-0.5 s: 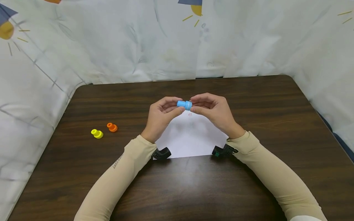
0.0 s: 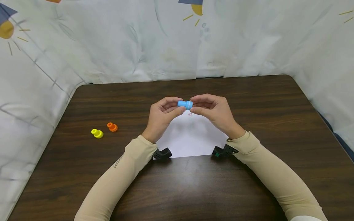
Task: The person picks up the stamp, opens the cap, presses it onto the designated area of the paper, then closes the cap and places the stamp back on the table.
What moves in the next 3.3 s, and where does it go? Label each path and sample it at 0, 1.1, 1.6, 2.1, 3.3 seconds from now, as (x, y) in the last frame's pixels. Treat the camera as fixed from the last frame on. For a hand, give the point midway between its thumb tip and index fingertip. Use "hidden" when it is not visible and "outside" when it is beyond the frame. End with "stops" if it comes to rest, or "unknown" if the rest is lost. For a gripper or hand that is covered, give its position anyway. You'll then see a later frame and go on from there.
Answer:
blue stamp cap: (190, 105) (191, 105) (191, 105) (191, 104) (197, 98)
right hand: (186, 106) (185, 106) (185, 106) (186, 106) (193, 99)

